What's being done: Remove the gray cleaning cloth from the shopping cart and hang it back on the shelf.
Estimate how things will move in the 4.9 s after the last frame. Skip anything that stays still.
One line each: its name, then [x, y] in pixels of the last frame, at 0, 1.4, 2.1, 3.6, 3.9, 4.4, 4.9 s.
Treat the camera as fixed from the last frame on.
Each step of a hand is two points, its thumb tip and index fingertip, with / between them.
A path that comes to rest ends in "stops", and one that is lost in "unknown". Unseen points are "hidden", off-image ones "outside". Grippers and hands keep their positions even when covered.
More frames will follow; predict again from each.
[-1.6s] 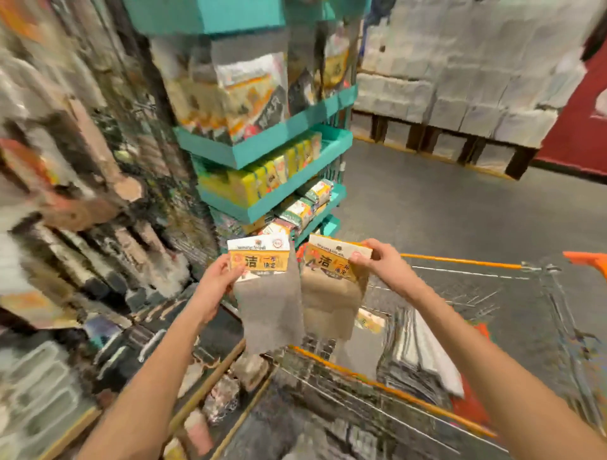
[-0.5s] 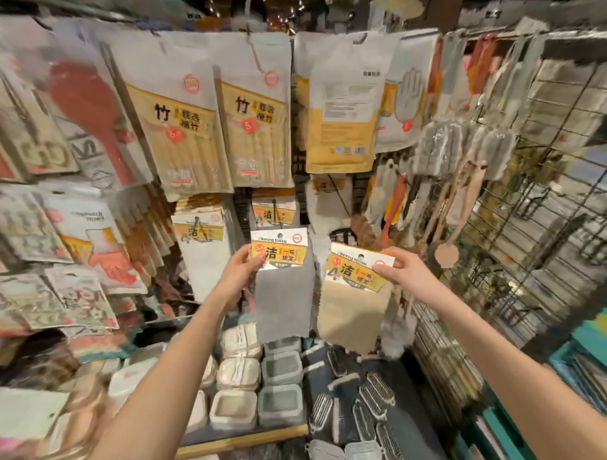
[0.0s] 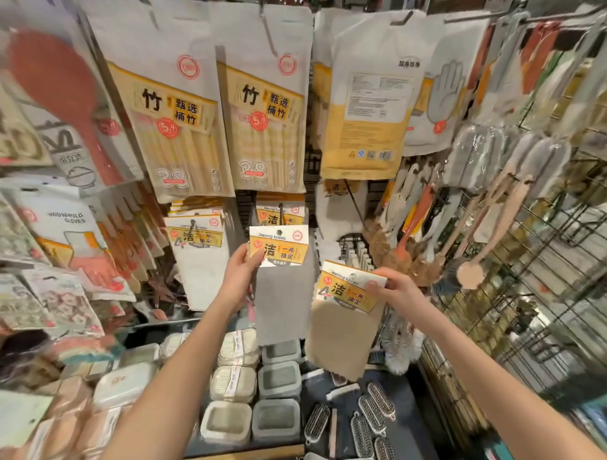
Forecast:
gray cleaning cloth: [283, 286] [257, 271] hidden hidden hidden hidden hidden
beige cleaning cloth: [344, 321] [288, 274] [296, 260] stops
left hand: [264, 250]/[266, 247] [232, 249]/[235, 246] [365, 302]/[371, 299] outside outside outside outside
right hand: [365, 284]/[362, 283] [297, 225]/[302, 222] [394, 316]/[393, 309] outside outside outside outside

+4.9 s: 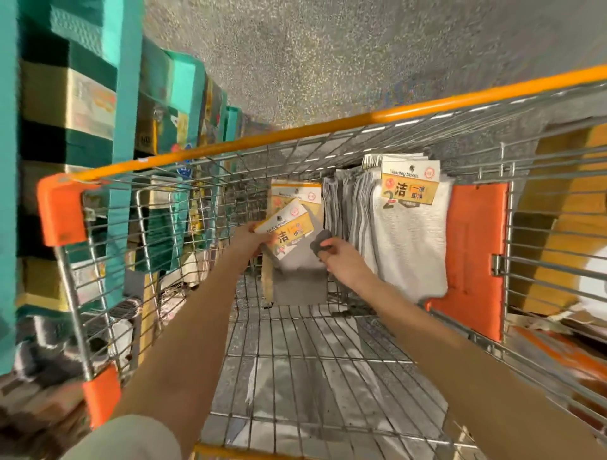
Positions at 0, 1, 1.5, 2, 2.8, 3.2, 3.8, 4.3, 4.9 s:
gray cleaning cloth: [300, 247] [244, 244] [205, 244] outside outside outside outside outside hidden
beige cleaning cloth: hidden [300, 249] [314, 274] hidden hidden hidden hidden hidden outside
left hand: [276, 238]/[268, 228] [203, 230]/[199, 222] [129, 239]/[141, 218] unknown
right hand: [320, 251]/[319, 243] [307, 223]/[308, 212] [331, 245]/[350, 243] unknown

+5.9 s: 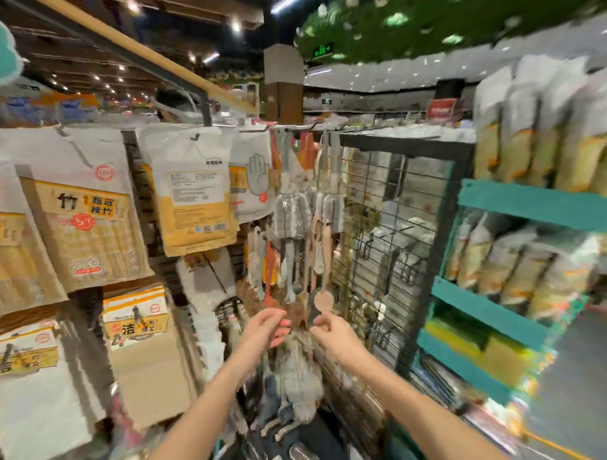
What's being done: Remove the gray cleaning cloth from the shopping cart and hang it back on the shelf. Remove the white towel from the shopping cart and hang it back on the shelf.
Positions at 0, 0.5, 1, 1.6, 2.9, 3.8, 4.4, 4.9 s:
left hand: [282, 315]/[287, 318] [590, 409]/[596, 417] outside outside outside outside outside outside
right hand: [312, 327]/[311, 323] outside outside outside outside outside outside outside

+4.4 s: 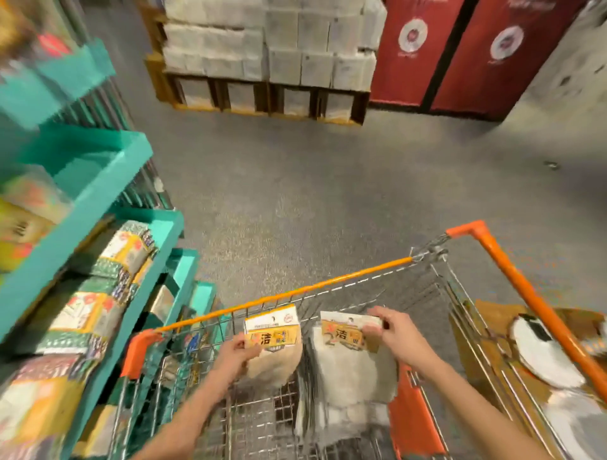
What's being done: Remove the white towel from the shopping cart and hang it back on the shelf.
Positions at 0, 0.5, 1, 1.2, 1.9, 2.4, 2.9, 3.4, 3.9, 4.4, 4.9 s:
beige cleaning cloth: [273, 349] outside hidden hidden hidden hidden hidden hidden hidden hidden hidden
white towel: [354, 360] [279, 427] hidden hidden hidden hidden hidden hidden hidden hidden hidden
left hand: [263, 350]/[260, 346] outside/[40, 447] unknown
right hand: [364, 330]/[360, 322] [286, 339]/[288, 320] unknown

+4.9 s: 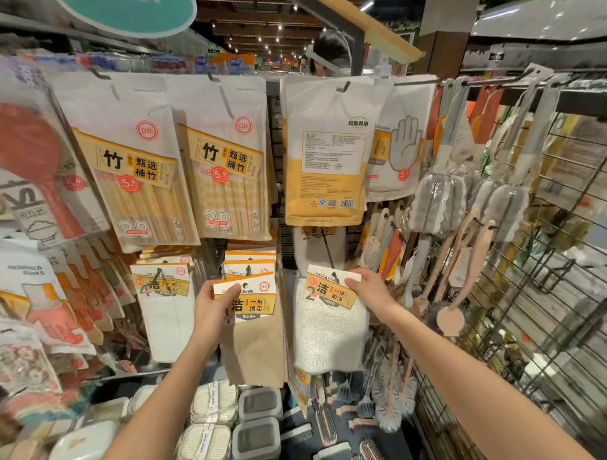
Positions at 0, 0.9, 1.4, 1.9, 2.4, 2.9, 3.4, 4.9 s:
beige cleaning cloth: [252, 330] [259, 328] [258, 326] [262, 322] stops
white towel: [331, 320] [331, 317] [328, 304] [322, 278] [319, 269] stops
left hand: [238, 285]/[231, 282] [237, 282]/[231, 278] [245, 272]/[219, 274] [256, 301]/[259, 307] [324, 298]/[329, 304] outside unknown
right hand: [345, 279]/[344, 275] [343, 272]/[343, 268] [340, 259]/[340, 258] [338, 250]/[351, 245] [374, 296]/[377, 287] outside unknown

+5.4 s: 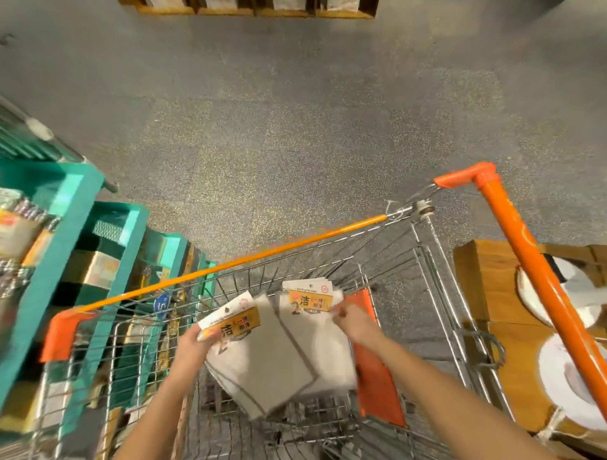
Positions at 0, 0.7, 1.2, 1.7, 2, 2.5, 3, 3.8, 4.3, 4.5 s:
white towel: [256, 356] [203, 339] [175, 339] outside hidden hidden hidden hidden hidden hidden
white towel: [321, 334] [312, 340] [290, 356] outside hidden hidden hidden hidden hidden hidden
left hand: [221, 333]/[220, 327] [179, 343]/[180, 334] [138, 356]/[140, 344] unknown
right hand: [337, 317]/[333, 316] [325, 299]/[326, 285] [312, 316]/[320, 320] outside unknown

